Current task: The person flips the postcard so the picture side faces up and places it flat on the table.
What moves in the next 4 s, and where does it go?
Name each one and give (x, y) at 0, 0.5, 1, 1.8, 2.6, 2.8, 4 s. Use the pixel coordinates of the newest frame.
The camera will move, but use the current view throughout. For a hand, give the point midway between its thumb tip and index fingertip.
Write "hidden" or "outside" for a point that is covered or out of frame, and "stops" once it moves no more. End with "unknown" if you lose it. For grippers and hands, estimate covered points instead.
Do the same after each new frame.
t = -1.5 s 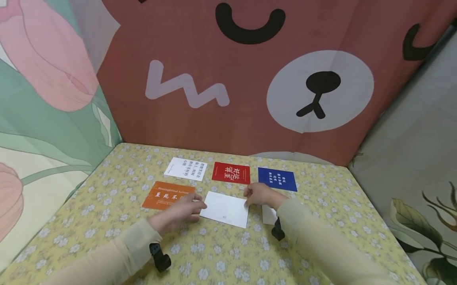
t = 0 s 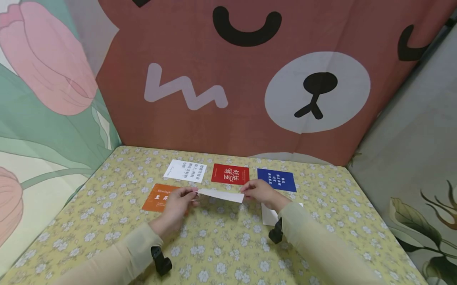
blue postcard with two large white characters and a white back: (221, 196) (218, 189) (219, 197) (220, 209) stops
left hand: (198, 191) (196, 180) (201, 186) (207, 197) (208, 199) (209, 197) (251, 204)
right hand: (244, 193) (242, 197) (245, 202) (244, 220) (244, 220) (246, 219) (306, 202)

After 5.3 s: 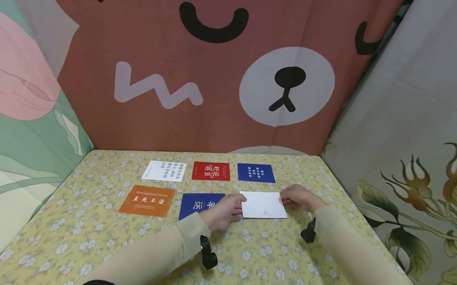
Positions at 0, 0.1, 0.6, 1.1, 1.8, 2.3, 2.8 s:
green postcard with white text and a white back: (263, 205) (262, 203) (258, 197) (256, 189) (256, 178) (256, 184) hidden
left hand: (245, 200) (246, 201) (246, 204) (241, 193) (234, 175) (236, 177) unknown

